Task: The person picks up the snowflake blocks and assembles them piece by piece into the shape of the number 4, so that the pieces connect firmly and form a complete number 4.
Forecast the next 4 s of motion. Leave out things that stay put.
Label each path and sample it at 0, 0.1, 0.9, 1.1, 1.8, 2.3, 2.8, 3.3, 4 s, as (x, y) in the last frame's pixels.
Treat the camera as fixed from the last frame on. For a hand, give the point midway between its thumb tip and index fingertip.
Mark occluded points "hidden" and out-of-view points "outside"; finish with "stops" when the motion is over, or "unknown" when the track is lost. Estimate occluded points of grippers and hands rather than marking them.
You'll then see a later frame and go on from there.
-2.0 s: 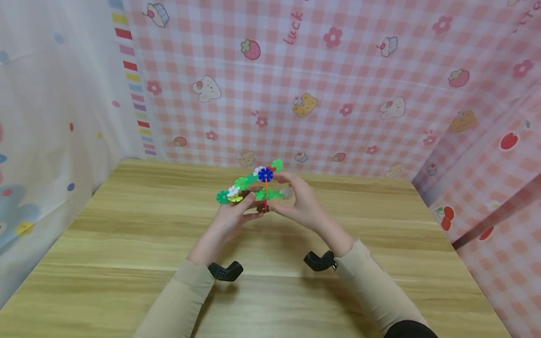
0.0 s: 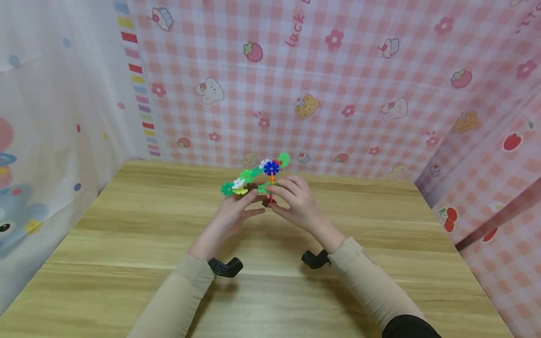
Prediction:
multicolored snowflake block assembly: (260, 182) (261, 182) (265, 185) (265, 185) (263, 187) (261, 194) (262, 198) stops
left hand: (259, 185) (257, 186) (254, 179) (255, 181) (253, 184) (251, 190) (251, 193) stops
right hand: (267, 195) (267, 194) (272, 198) (271, 198) (269, 200) (268, 206) stops

